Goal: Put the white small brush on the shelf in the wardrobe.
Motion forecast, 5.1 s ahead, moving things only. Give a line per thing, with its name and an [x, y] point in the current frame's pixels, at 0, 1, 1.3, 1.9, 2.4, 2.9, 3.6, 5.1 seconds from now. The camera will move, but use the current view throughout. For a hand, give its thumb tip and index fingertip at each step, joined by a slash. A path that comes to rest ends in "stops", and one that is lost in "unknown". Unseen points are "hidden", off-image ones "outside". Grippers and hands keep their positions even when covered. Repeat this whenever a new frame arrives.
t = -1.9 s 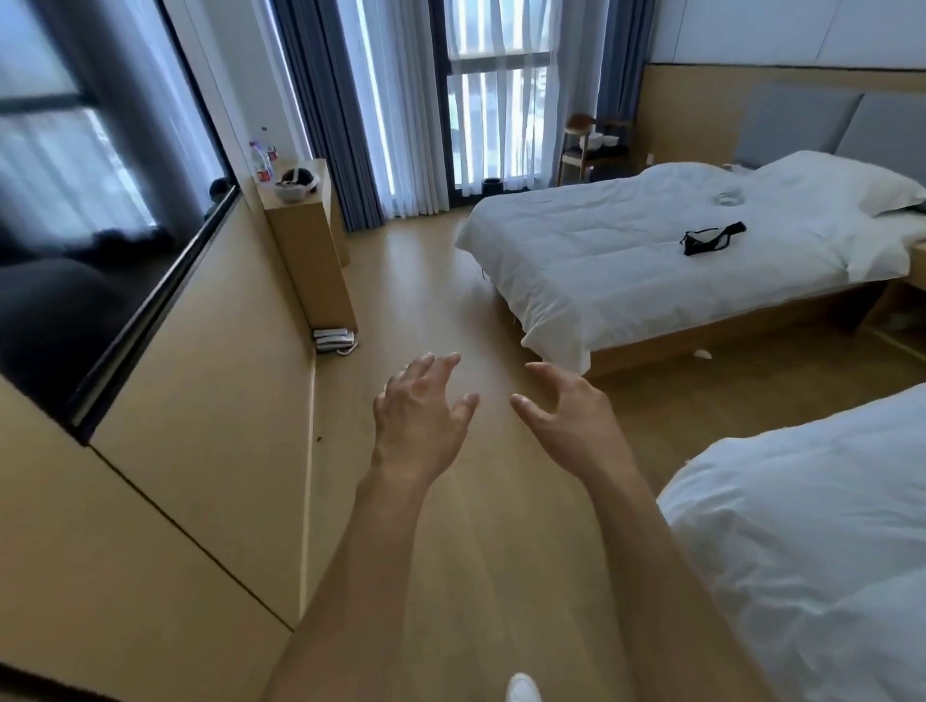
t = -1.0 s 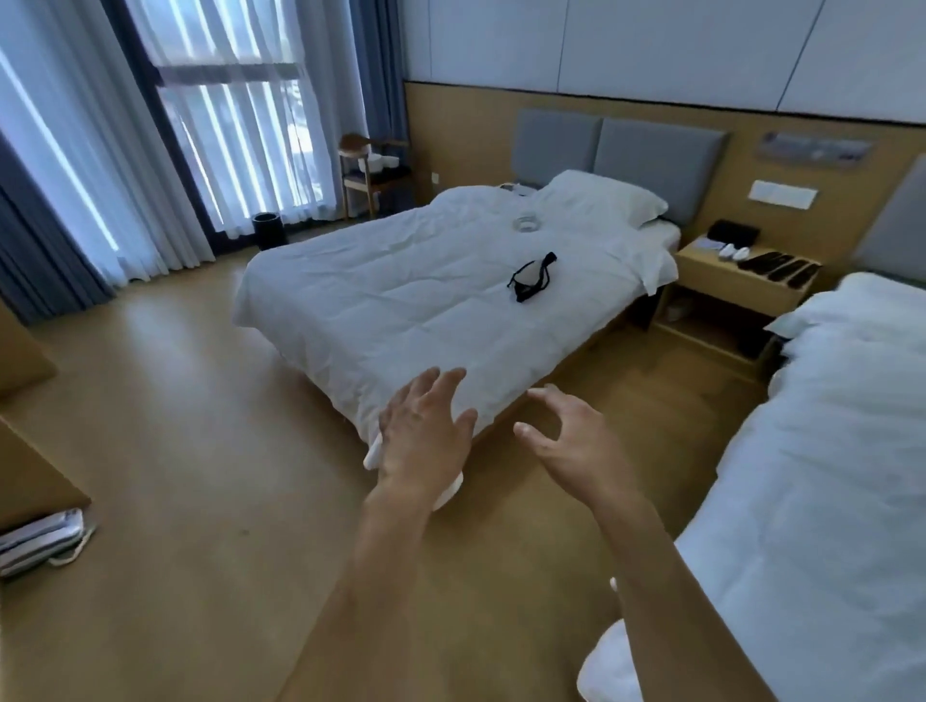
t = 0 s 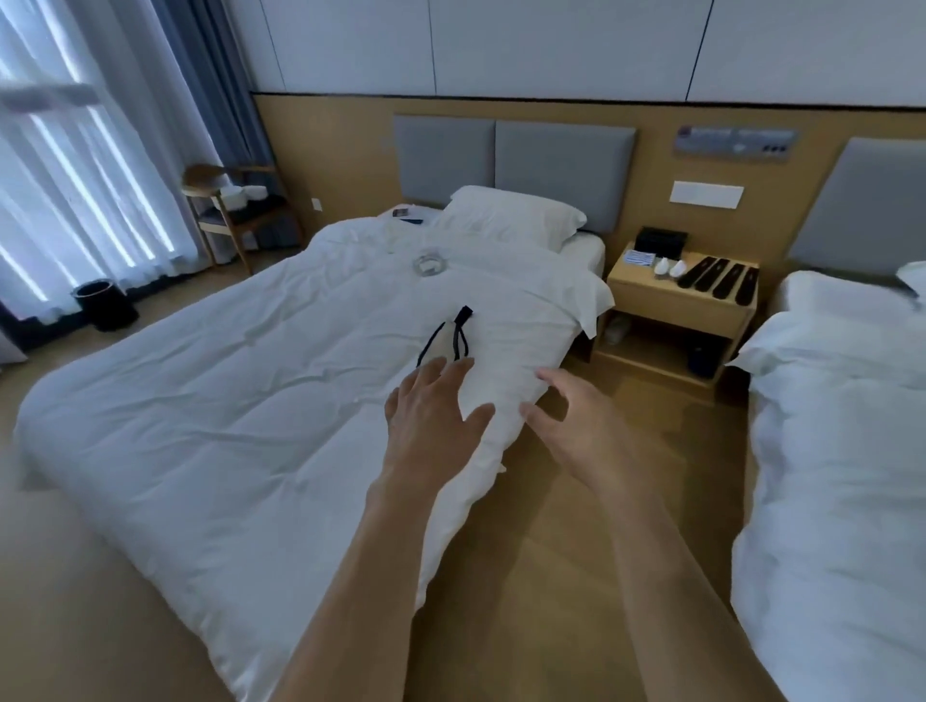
small white brush: [663, 266] [663, 266] [663, 266] [663, 266] [663, 266] [663, 266] [673, 255] [924, 223]
small white brush: [679, 269] [679, 269] [679, 269] [679, 269] [679, 269] [679, 269] [692, 258] [914, 239]
left hand: [492, 400]/[470, 353] [643, 237]/[641, 218] [653, 228]/[651, 213] [683, 195]/[676, 183] [680, 215]/[673, 211] [669, 244]/[659, 251] [681, 246]/[678, 247] [908, 212]/[908, 206]
right hand: [520, 400]/[535, 364] [651, 242]/[669, 230] [664, 232]/[678, 222] [702, 196]/[709, 191] [702, 212]/[707, 215] [692, 244]/[690, 253] [697, 250]/[698, 256] [901, 228]/[913, 223]

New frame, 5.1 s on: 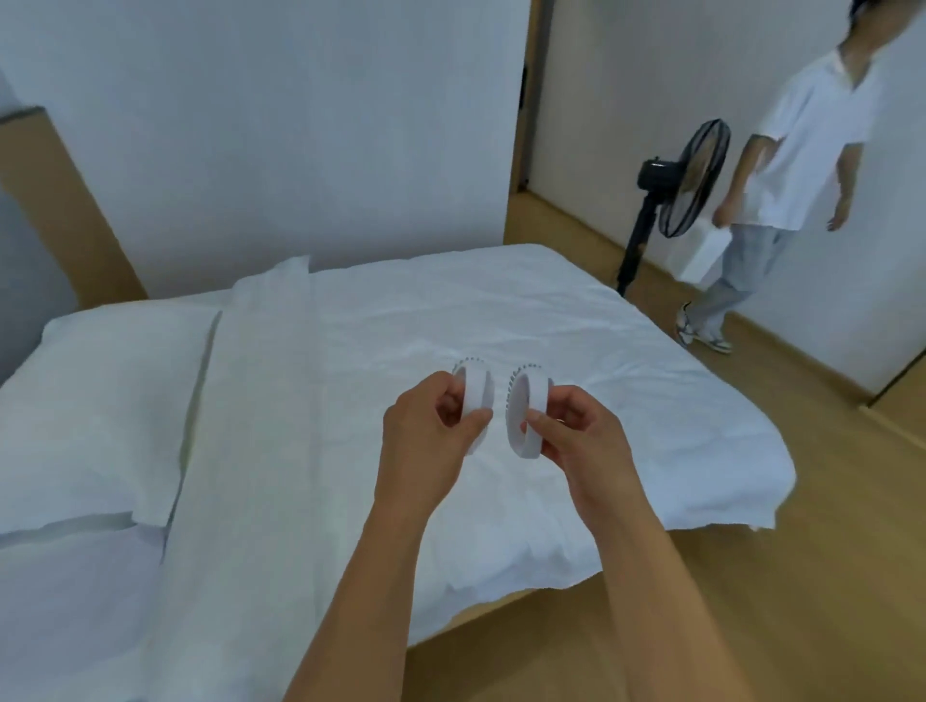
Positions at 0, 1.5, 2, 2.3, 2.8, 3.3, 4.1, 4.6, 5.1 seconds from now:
small white brush: [473, 402] outside outside outside outside outside outside [867, 167] [820, 150]
small white brush: [527, 410] outside outside outside outside outside outside [885, 169] [827, 156]
left hand: [487, 413]/[471, 412] outside outside outside outside outside outside [884, 158]/[883, 156] [834, 142]/[834, 139]
right hand: [531, 418]/[529, 404] outside outside outside outside outside outside [896, 165]/[894, 159] [837, 151]/[835, 146]

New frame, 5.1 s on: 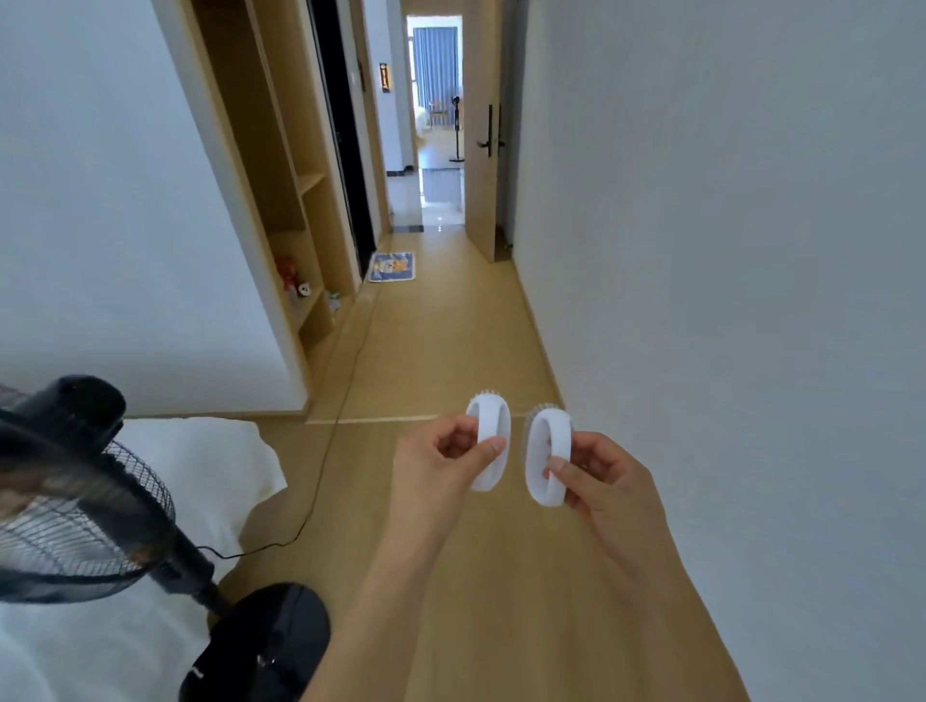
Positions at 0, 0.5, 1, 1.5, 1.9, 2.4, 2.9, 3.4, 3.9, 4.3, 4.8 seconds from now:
small white brush: [489, 440] [474, 271] [453, 230] [453, 177] [438, 159] [409, 129] [391, 126] [377, 130] [340, 124] [304, 132] [267, 141]
small white brush: [547, 456] [514, 296] [485, 251] [471, 195] [456, 167] [428, 135] [404, 138] [388, 140] [352, 130] [313, 141] [274, 144]
left hand: [502, 437]/[500, 428] [484, 281]/[481, 275] [458, 240]/[457, 236] [453, 184]/[451, 183] [438, 163]/[437, 162] [410, 132]/[408, 132] [389, 130]/[387, 130] [376, 133]/[373, 134] [339, 128]/[336, 127] [300, 136]/[299, 135] [259, 143]/[258, 142]
right hand: [551, 464]/[551, 438] [516, 302]/[515, 285] [488, 254]/[488, 244] [472, 197]/[471, 188] [458, 170]/[456, 161] [430, 137]/[429, 130] [406, 138]/[404, 134] [390, 143]/[388, 136] [354, 134]/[351, 126] [313, 141]/[309, 136] [274, 145]/[270, 138]

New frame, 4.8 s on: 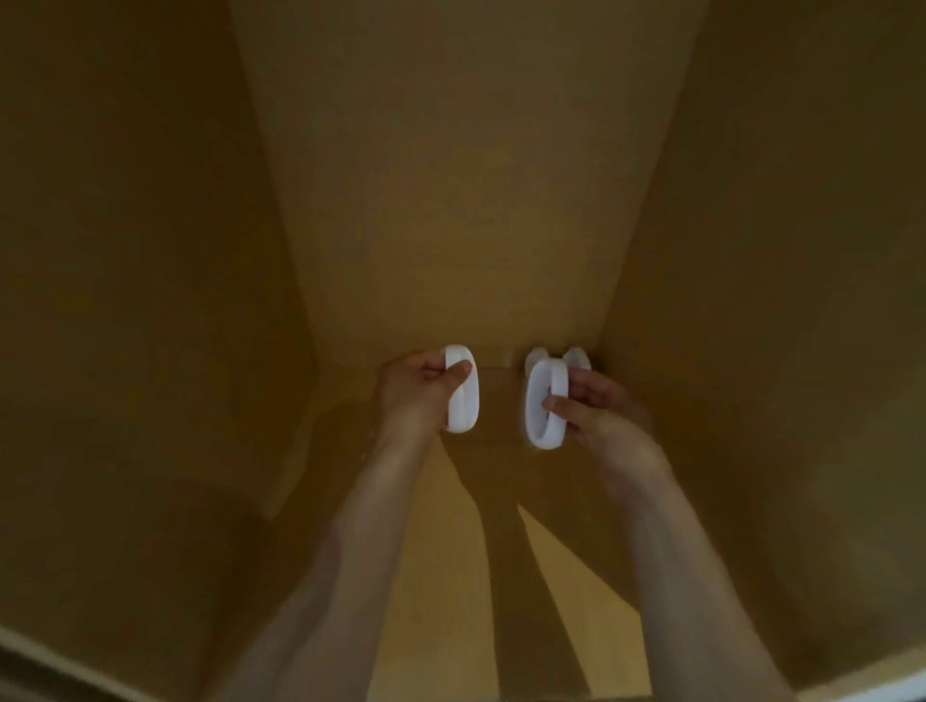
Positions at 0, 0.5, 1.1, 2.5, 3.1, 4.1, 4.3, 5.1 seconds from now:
small white brush: [460, 388] [483, 373] [466, 383] stops
small white brush: [546, 404] [540, 365] [536, 371] [532, 380] [509, 385] [510, 371] stops
left hand: [467, 364]/[454, 363] [495, 360]/[478, 363] [477, 395]/[464, 353] [538, 421]/[538, 342] [510, 409]/[506, 360] [513, 394]/[509, 338] [513, 358]/[501, 320] [518, 320]/[503, 269]
right hand: [544, 405]/[551, 375] [536, 365]/[538, 340] [534, 369]/[538, 349] [530, 375]/[530, 361] [571, 409]/[559, 404] [557, 412]/[550, 397] [568, 402]/[564, 389] [539, 317]/[556, 285]

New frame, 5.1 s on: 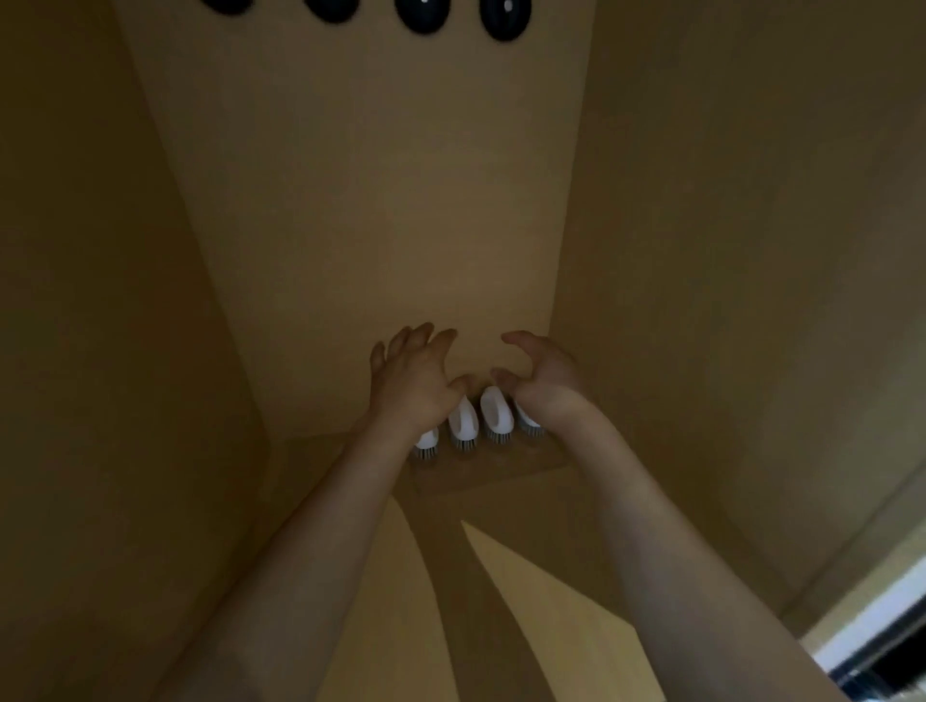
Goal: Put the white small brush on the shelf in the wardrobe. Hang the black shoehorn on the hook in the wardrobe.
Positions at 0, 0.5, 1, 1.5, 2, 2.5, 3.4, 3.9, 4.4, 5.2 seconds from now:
left hand: [474, 368]/[451, 322] [515, 431]/[483, 363] outside/[434, 634] unknown
right hand: [492, 363]/[502, 331] [542, 435]/[536, 381] outside/[477, 619] unknown

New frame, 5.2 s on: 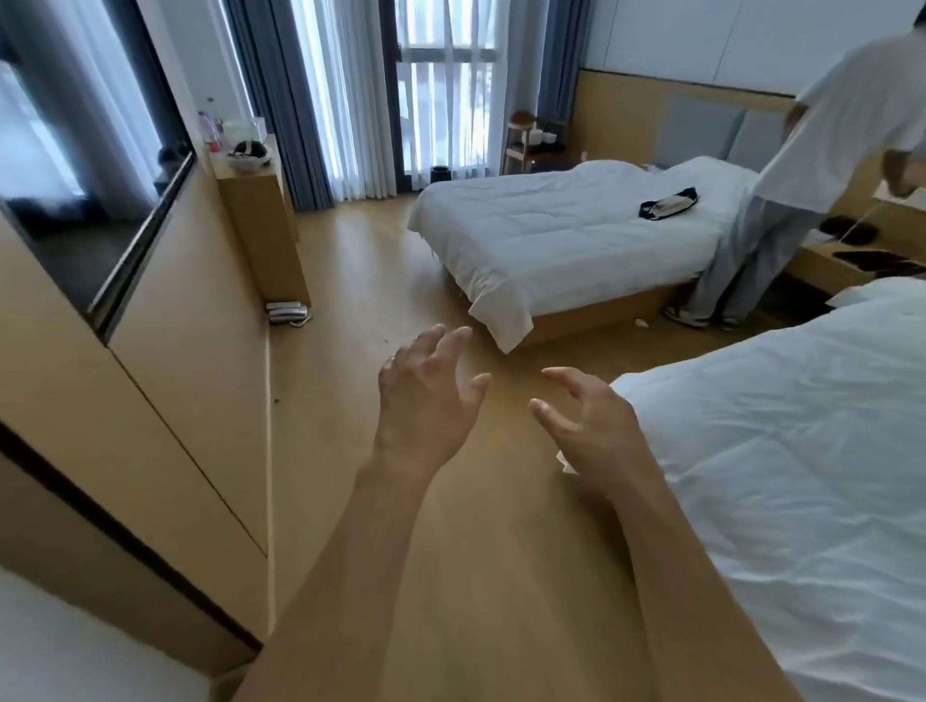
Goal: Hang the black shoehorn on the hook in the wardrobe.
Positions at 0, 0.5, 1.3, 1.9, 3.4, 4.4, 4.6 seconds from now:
left hand: [484, 374]/[464, 327] [459, 264]/[448, 238] [545, 183]/[542, 169] [635, 169]/[641, 159] [846, 169]/[857, 162] [907, 205]/[910, 202] [898, 218]/[898, 218]
right hand: [530, 399]/[541, 368] [485, 280]/[496, 264] [560, 197]/[570, 191] [647, 188]/[662, 185] [848, 172]/[862, 174] outside [923, 224]/outside

